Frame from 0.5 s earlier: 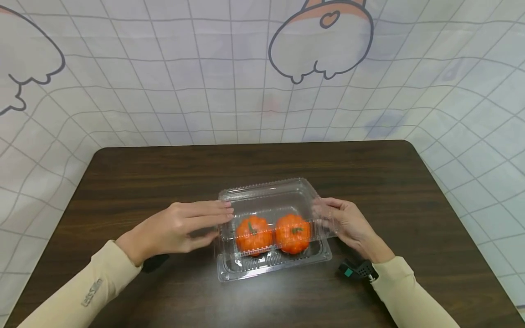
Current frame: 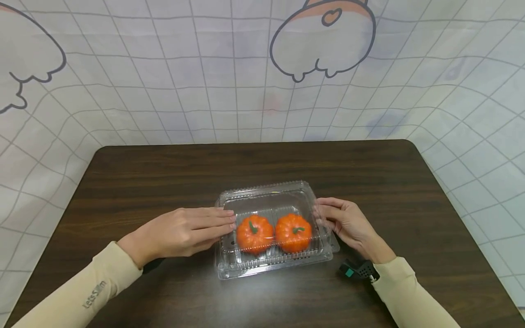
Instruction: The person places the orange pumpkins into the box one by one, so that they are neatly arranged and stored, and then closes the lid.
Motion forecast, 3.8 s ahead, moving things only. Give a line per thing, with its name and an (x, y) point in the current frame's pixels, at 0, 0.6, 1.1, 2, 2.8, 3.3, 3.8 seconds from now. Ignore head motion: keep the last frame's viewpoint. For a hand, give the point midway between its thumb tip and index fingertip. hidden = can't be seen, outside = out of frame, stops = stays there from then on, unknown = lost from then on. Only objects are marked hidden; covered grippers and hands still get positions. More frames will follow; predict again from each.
left hand: (227, 230) (224, 222) (226, 225) (226, 231) (221, 242) (213, 218) (210, 231)
right hand: (314, 203) (314, 201) (314, 202) (322, 230) (318, 239) stops

